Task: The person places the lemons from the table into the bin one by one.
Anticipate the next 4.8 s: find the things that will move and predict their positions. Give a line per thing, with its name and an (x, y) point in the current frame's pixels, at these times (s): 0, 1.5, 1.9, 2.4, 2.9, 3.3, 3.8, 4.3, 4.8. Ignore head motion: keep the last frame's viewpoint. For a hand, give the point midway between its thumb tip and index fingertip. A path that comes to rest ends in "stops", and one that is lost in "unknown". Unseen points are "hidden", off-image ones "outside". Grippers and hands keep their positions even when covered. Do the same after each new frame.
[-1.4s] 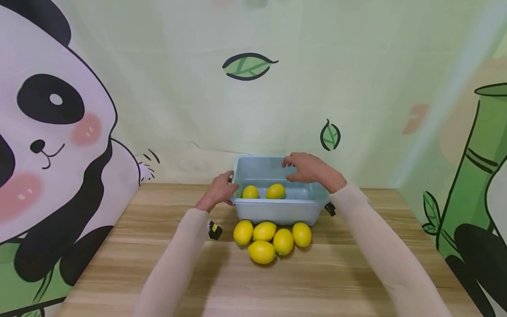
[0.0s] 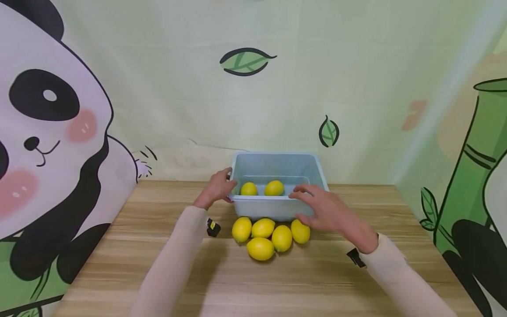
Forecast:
yellow lemon: (300, 231) (300, 231) (300, 233) (300, 233) (300, 237) (303, 242) stops
right hand: (287, 204) (286, 230) (288, 230) (288, 230) (287, 232) (288, 239) stops

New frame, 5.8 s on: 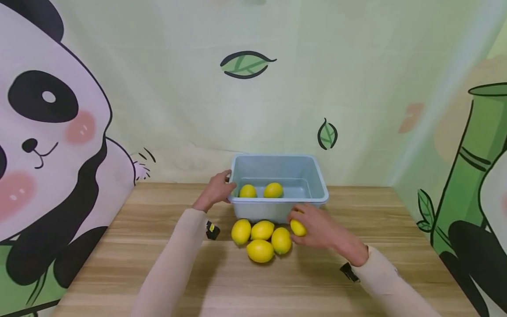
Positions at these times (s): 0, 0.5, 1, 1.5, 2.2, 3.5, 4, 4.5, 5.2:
yellow lemon: (299, 227) (297, 211) (299, 192) (295, 175) (294, 162) (291, 159) (290, 164) (293, 170) hidden
right hand: (284, 224) (282, 210) (283, 193) (281, 178) (281, 167) stops

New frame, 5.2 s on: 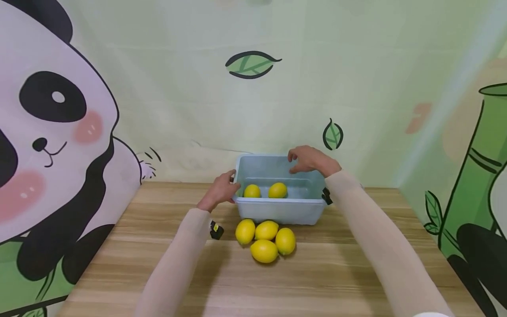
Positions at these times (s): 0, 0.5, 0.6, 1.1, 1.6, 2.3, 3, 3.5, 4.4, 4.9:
left hand: (237, 175) (237, 175) (238, 176) (238, 175) (238, 175) (238, 176) (238, 176) (235, 172) (242, 181) (257, 217)
right hand: (284, 167) (287, 168) (287, 170) (290, 171) (304, 171) (316, 175) stops

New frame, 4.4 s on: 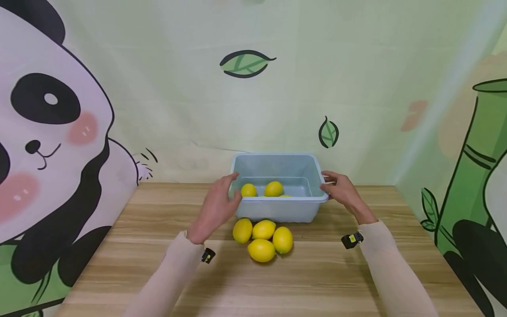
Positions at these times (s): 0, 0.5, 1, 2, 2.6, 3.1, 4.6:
yellow lemon: (261, 250) (261, 250) (261, 250) (264, 258) (261, 269) (261, 266) (275, 188)
left hand: (238, 181) (254, 217) (264, 234) (267, 253) (264, 265) (262, 263) (276, 189)

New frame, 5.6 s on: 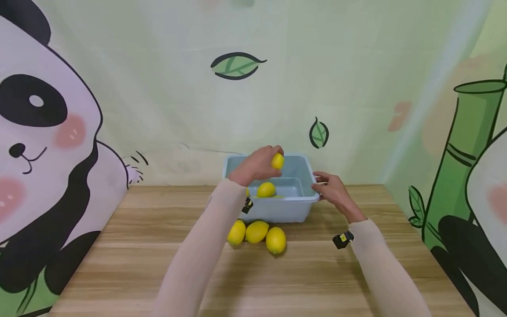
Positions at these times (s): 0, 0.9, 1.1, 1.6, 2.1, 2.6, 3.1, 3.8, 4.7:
yellow lemon: (276, 161) (286, 163) (284, 165) (285, 170) (281, 189) stops
left hand: (277, 164) (285, 166) (284, 167) (287, 170) (289, 166) (286, 166) (278, 169) (259, 182) (247, 217)

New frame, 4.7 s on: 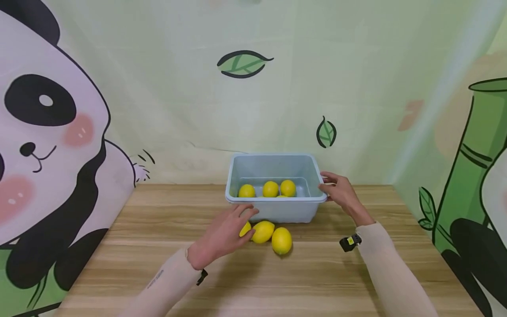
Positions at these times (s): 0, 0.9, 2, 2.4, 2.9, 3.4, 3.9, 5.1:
yellow lemon: (243, 230) (244, 233) (234, 241) (237, 237) (236, 223) (234, 201) (239, 182) (255, 157)
left hand: (253, 217) (249, 227) (239, 235) (241, 231) (242, 219) (241, 199) (245, 182) (258, 160)

